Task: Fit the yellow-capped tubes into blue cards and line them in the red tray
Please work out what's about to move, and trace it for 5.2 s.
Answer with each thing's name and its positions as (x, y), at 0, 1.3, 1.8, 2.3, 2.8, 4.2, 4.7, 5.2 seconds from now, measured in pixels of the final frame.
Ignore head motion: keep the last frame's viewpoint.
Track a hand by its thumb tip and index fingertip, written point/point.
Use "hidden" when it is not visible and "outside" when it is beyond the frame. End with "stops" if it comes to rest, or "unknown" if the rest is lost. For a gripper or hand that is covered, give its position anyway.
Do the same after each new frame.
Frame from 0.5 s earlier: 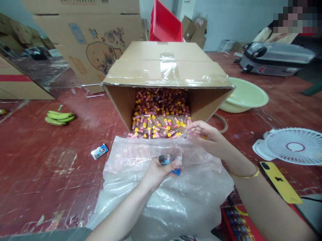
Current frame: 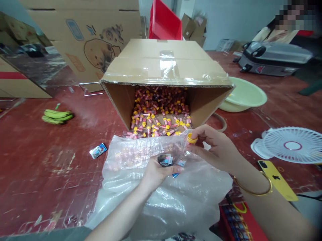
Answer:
stack of blue cards: (171, 164) (172, 165) (172, 165) (171, 156) (173, 159) (171, 161) (168, 163) (166, 162)
yellow-capped pink tube: (190, 143) (186, 144) (184, 147) (184, 160) (189, 161) outside hidden hidden
left hand: (184, 169)/(177, 165) (184, 166)/(181, 164) (186, 168)/(178, 170) (186, 150)/(188, 152) (190, 161)/(188, 158) (183, 159)/(179, 154) (177, 160)/(176, 160) (177, 161)/(173, 159)
right hand: (188, 147)/(193, 143) (185, 146)/(190, 143) (180, 148)/(187, 144) (174, 177)/(187, 152) (178, 173)/(189, 156) outside (184, 139)/(182, 138) (169, 137)/(171, 134)

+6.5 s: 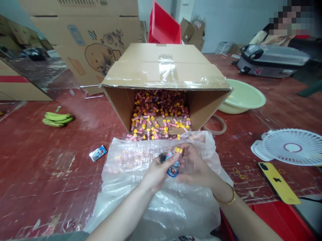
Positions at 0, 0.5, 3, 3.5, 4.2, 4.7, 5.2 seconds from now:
stack of blue cards: (166, 160) (169, 158) hidden hidden (179, 164) (160, 160) (165, 161)
yellow-capped pink tube: (176, 159) (182, 160) outside outside hidden hidden hidden
right hand: (174, 174)/(178, 151) (175, 174)/(182, 152) outside outside (295, 226)/(301, 228) (157, 124)/(159, 126) (188, 131)/(192, 128)

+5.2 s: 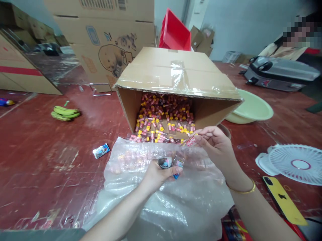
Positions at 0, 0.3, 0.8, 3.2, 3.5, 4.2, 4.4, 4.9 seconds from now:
stack of blue cards: (170, 165) (170, 166) (169, 166) hidden (176, 175) (160, 179) (165, 179) (170, 179)
yellow-capped pink tube: (191, 140) (187, 146) (182, 156) outside hidden hidden hidden hidden
yellow-capped pink tube: hidden hidden hidden hidden hidden hidden (185, 147) (199, 176)
right hand: (197, 138)/(201, 136) (191, 144)/(194, 144) (187, 147)/(186, 150) outside outside (174, 131)/(174, 130) (186, 142)/(184, 138) (200, 168)/(201, 166)

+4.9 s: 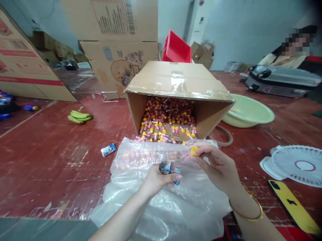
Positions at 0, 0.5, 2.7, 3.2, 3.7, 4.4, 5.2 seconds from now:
stack of blue cards: (170, 171) (171, 174) hidden hidden (168, 166) (169, 167) (174, 165)
yellow-capped pink tube: (190, 154) (181, 163) outside stops
yellow-capped pink tube: hidden hidden hidden hidden hidden (194, 143) (185, 170)
right hand: (196, 158)/(196, 155) (184, 158)/(184, 160) outside unknown

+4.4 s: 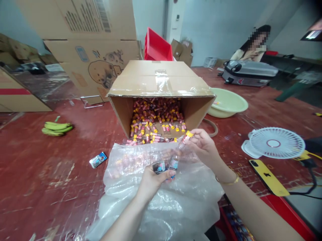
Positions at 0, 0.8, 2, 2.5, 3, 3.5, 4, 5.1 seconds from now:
stack of blue cards: (164, 167) (169, 165) (179, 179) (175, 176) (171, 173) (162, 167) (166, 163) (167, 164)
yellow-capped pink tube: (185, 141) (180, 168) (210, 172) hidden hidden hidden hidden hidden
yellow-capped pink tube: hidden hidden hidden hidden hidden (162, 139) (182, 145) (176, 165)
left hand: (176, 171)/(171, 172) (182, 161)/(183, 158) (187, 168)/(185, 168) unknown
right hand: (186, 142)/(188, 136) (172, 182)/(181, 160) (223, 169)/(222, 167) unknown

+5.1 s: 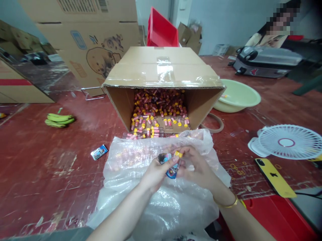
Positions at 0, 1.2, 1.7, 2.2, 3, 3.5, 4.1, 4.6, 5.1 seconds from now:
stack of blue cards: (166, 161) hidden hidden hidden (151, 166) (155, 160) (160, 161) (165, 154) (165, 155)
yellow-capped pink tube: (176, 163) outside outside hidden hidden hidden hidden hidden hidden
yellow-capped pink tube: hidden hidden hidden hidden (155, 125) (168, 128) (168, 145) (175, 156) (176, 158)
right hand: (174, 171)/(179, 155) outside outside unknown

